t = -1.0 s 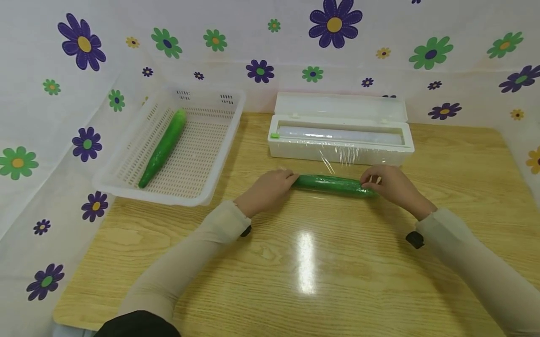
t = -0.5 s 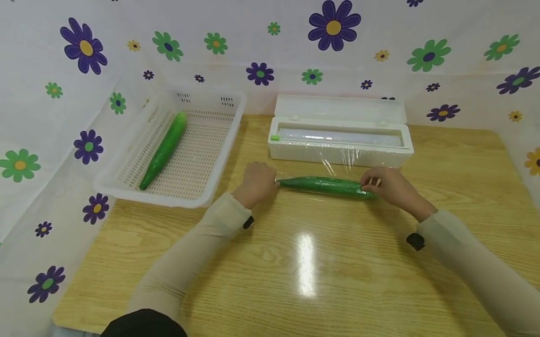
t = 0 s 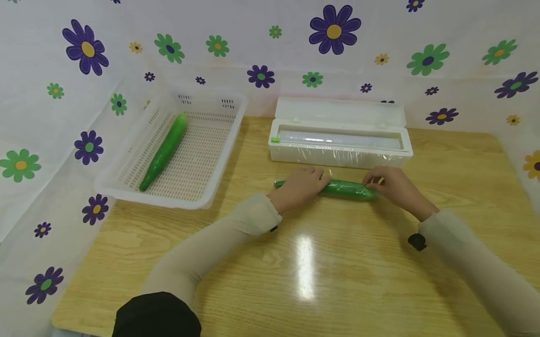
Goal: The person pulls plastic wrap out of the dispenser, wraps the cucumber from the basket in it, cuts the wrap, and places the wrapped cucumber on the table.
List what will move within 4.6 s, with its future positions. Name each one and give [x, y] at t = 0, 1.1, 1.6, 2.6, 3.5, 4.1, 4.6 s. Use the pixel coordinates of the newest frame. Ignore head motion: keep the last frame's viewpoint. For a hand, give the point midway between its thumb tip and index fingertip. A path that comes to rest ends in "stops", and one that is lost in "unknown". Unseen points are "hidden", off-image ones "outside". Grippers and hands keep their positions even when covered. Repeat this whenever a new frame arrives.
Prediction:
green cucumber: [329, 188] [330, 181] [331, 178] [333, 181] [334, 176] [334, 170] [341, 136]
clear plastic wrap sheet: [337, 170] [337, 164] [337, 161] [339, 164] [339, 161] [339, 157] [342, 146]
left hand: [311, 184] [315, 179] [311, 171] [311, 176] [313, 174] [314, 169] [318, 137]
right hand: [351, 184] [349, 185] [351, 181] [354, 182] [350, 180] [352, 172] [361, 141]

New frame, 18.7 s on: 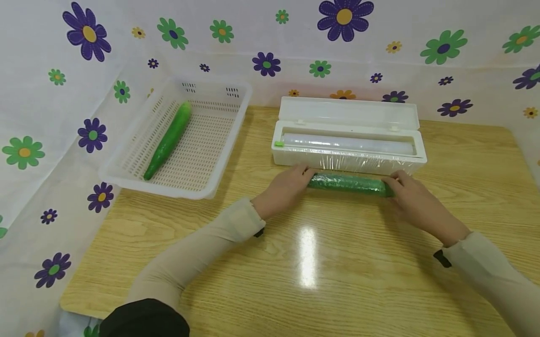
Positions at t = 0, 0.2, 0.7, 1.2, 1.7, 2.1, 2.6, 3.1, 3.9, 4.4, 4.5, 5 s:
green cucumber: [341, 183] [341, 181] [341, 176] [341, 174] [342, 171] [342, 172] [344, 173] [342, 174] [340, 176] [339, 173] stops
clear plastic wrap sheet: [347, 165] [347, 163] [347, 161] [347, 160] [347, 159] [347, 159] [344, 160] [335, 162] [327, 164] [326, 160] stops
left hand: [300, 176] [301, 175] [298, 169] [298, 166] [299, 163] [300, 164] [300, 165] [299, 166] [301, 167] [296, 164] stops
right hand: [368, 187] [367, 187] [368, 180] [366, 180] [368, 175] [366, 177] [336, 146] [272, 136] [274, 145] [276, 145] [275, 146] [282, 148]

